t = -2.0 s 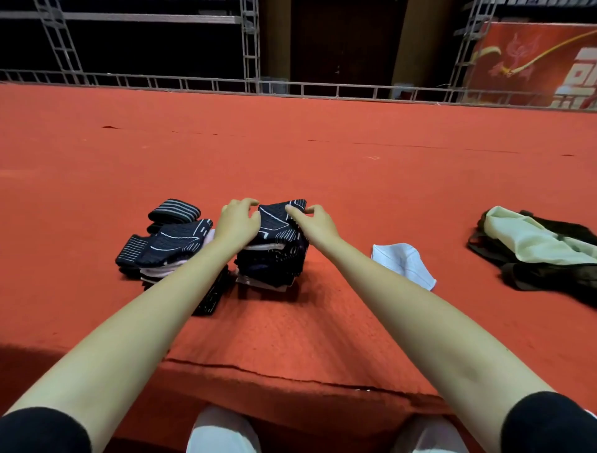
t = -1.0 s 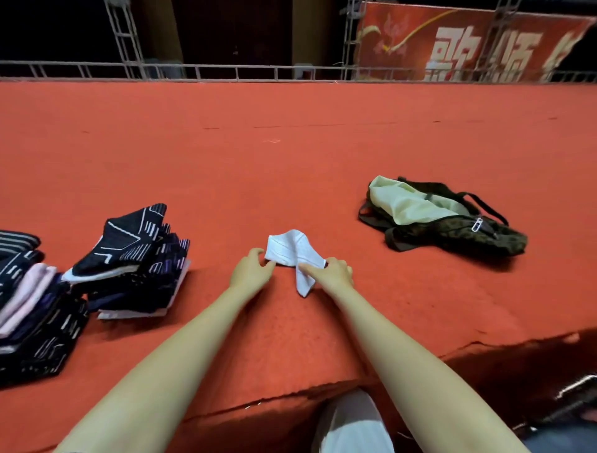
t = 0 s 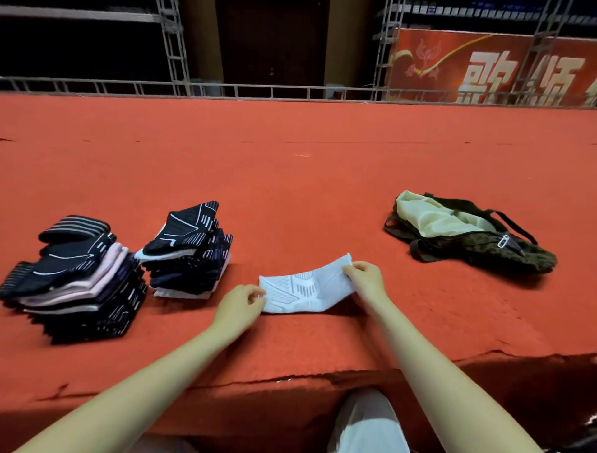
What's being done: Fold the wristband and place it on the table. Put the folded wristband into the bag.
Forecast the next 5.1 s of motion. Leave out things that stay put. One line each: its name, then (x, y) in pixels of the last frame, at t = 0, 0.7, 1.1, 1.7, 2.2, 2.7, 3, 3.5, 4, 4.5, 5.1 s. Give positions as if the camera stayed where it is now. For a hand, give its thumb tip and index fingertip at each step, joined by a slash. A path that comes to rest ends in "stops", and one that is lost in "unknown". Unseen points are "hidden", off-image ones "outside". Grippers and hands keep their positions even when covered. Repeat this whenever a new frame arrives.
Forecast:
white knit wristband: (307, 288) (297, 290) (284, 291) (260, 238) (195, 218) (188, 219) stops
olive patterned bag with pale lining: (465, 234) (465, 234) (465, 234) (465, 234) (465, 234) (465, 234) (465, 234) (470, 227) (459, 230) (370, 263) (295, 231)
left hand: (260, 301)/(267, 296) (291, 294)/(283, 271) (262, 300)/(260, 282) (241, 240)/(238, 213) (179, 224)/(176, 224) (162, 210)/(161, 202) (267, 187)/(273, 179) (390, 249)/(394, 250) (369, 218)/(356, 228) (309, 232)/(300, 208) (232, 211)/(220, 187)
right hand: (343, 269)/(342, 278) (309, 304)/(305, 289) (297, 301)/(305, 282) (276, 243)/(272, 239) (196, 223)/(208, 221) (201, 197)/(220, 195) (299, 220)/(289, 224) (436, 241)/(448, 227) (417, 236)/(419, 225) (365, 259)/(392, 235) (333, 172)/(327, 186)

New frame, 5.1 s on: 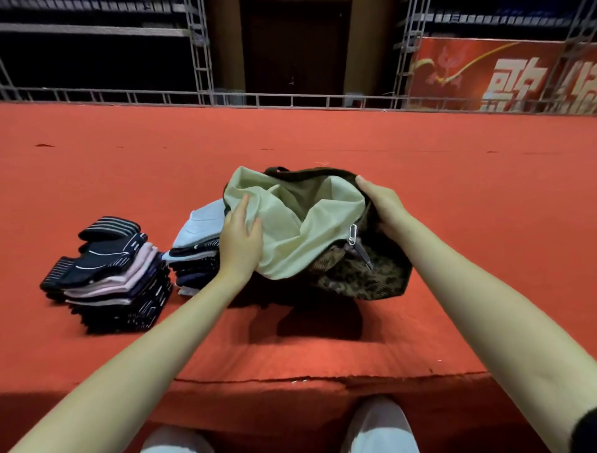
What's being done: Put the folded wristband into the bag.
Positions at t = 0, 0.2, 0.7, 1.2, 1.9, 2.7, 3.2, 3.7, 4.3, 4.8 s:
white knit wristband: (203, 224) (203, 224) (203, 224) (203, 224) (203, 224) (203, 224) (214, 222) (204, 225) (200, 223) (321, 162)
olive patterned bag with pale lining: (315, 235) (338, 243) (379, 271) (372, 281) (359, 287) (356, 274) stops
stack of dark wristbands with white top: (198, 245) (198, 245) (198, 245) (198, 245) (198, 245) (198, 245) (213, 240) (205, 244) (201, 243) (314, 182)
left hand: (256, 215)/(245, 193) (278, 226)/(267, 207) (336, 264)/(334, 249) (349, 265)/(335, 252) (341, 287)/(340, 276) (216, 202)/(228, 192) (207, 229)/(203, 232) (195, 233)/(196, 232) (182, 231)/(186, 231) (237, 195)/(246, 187)
right hand: (353, 180)/(347, 193) (393, 190)/(383, 194) (411, 236)/(414, 222) (382, 297)/(380, 292) (359, 265)/(356, 253) (271, 207)/(269, 214) (213, 227)/(224, 230) (199, 230)/(213, 240) (195, 237)/(198, 243) (321, 174)/(318, 179)

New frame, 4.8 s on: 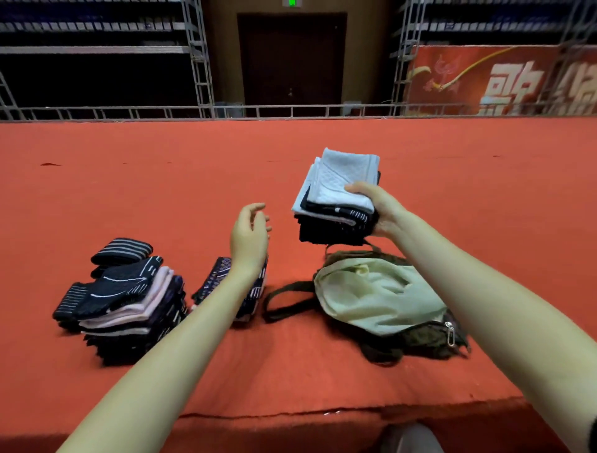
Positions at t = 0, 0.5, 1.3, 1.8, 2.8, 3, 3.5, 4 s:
white knit wristband: (343, 178) (388, 258) (357, 254) (350, 254) stops
olive patterned bag with pale lining: (387, 304) (387, 310) (383, 294) (384, 281) (376, 288) (378, 284) (381, 285) (384, 291)
stack of dark wristbands with white top: (338, 200) (386, 265) (358, 270) (349, 266) stops
left hand: (258, 215)/(266, 207) (337, 270)/(332, 261) (318, 237)/(316, 248) (331, 213)/(331, 227) (311, 236)/(314, 244) (318, 232)/(324, 241) (337, 258)/(338, 251) (367, 286)/(370, 273)
right hand: (344, 191)/(339, 196) (387, 264)/(379, 264) (362, 260)/(360, 236) (339, 270)/(346, 252) (349, 267)/(376, 255) (356, 264)/(381, 262) (358, 295)/(374, 303) (407, 313)/(416, 312)

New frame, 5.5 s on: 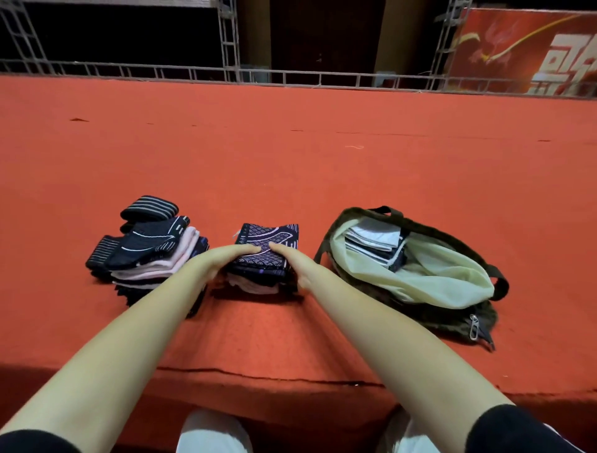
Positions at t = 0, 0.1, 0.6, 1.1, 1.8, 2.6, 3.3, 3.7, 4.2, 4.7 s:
olive patterned bag with pale lining: (412, 273) (412, 273) (412, 273) (405, 278) (400, 273) (407, 272) (400, 269) (409, 270) (416, 270) (416, 270)
stack of purple-patterned wristbands: (265, 254) (264, 249) (355, 194) (425, 262) (437, 263) (422, 263) (422, 266) (434, 270) (443, 262) (443, 262)
left hand: (264, 250)/(253, 267) (266, 247)/(258, 255) (349, 192)/(351, 204) (398, 264)/(386, 277) (440, 269)/(438, 246) (458, 279)/(461, 258) (458, 280)/(461, 264) (457, 261)/(462, 266) (267, 198)/(282, 189) (165, 232)/(147, 225)
right hand: (265, 244)/(262, 255) (267, 240)/(261, 253) (371, 193)/(357, 202) (437, 253)/(431, 264) (456, 271)/(475, 258) (497, 276)/(505, 249) (502, 297)/(488, 303) (521, 286)/(500, 280) (317, 261)/(307, 261) (174, 232)/(181, 245)

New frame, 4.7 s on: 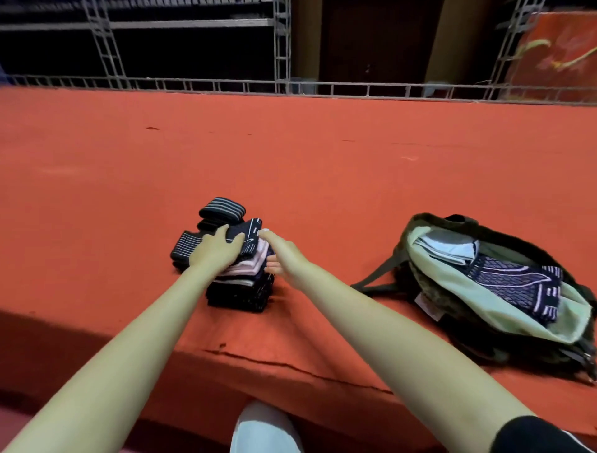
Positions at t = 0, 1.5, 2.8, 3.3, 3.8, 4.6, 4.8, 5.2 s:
olive patterned bag with pale lining: (493, 288) (485, 299) (486, 290) (481, 290) (483, 292) (486, 291) (488, 293) (501, 294)
stack of black and pink wristbands: (241, 250) (464, 233) (446, 253) (427, 253) (425, 256) (430, 259) (428, 261) (436, 263)
left hand: (242, 234)/(225, 226) (442, 267)/(407, 258) (430, 198)/(428, 204) (405, 253)/(411, 245) (398, 254)/(385, 230) (404, 247)/(400, 222) (403, 253)/(405, 228) (422, 240)/(424, 223)
right hand: (254, 233)/(257, 246) (495, 239)/(490, 234) (488, 242)/(483, 237) (440, 263)/(445, 253) (440, 288)/(447, 265) (445, 281)/(441, 250) (441, 286)/(431, 259) (439, 278)/(439, 259)

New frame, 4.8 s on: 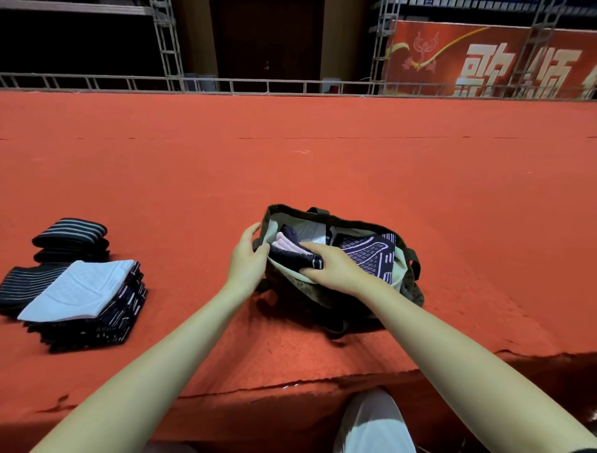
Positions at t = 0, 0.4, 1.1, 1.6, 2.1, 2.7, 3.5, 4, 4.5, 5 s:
olive patterned bag with pale lining: (336, 269) (341, 268) (334, 274) (338, 271) (331, 274) (331, 274) (331, 274) (336, 272) (336, 260) (340, 256)
stack of black and pink wristbands: (296, 248) (300, 249) (301, 264) (295, 261) stops
stack of black wristbands with white top: (84, 302) (84, 302) (84, 302) (84, 302) (84, 302) (86, 292) (305, 180) (321, 232) (321, 221) (317, 209)
left hand: (264, 247)/(265, 221) (274, 231)/(278, 215) (291, 249)/(272, 257) (269, 213)/(276, 215) (84, 247)/(92, 247) (71, 294)/(82, 284) (227, 231)/(234, 226) (285, 205)/(285, 212) (295, 192)/(294, 198) (294, 186)/(292, 200)
right hand: (303, 270)/(294, 247) (299, 263)/(300, 245) (308, 278)/(315, 259) (318, 238)/(316, 225) (152, 277)/(148, 280) (88, 278)/(96, 294) (314, 181)/(309, 181) (328, 226)/(320, 235) (326, 213)/(335, 215) (329, 201)/(357, 181)

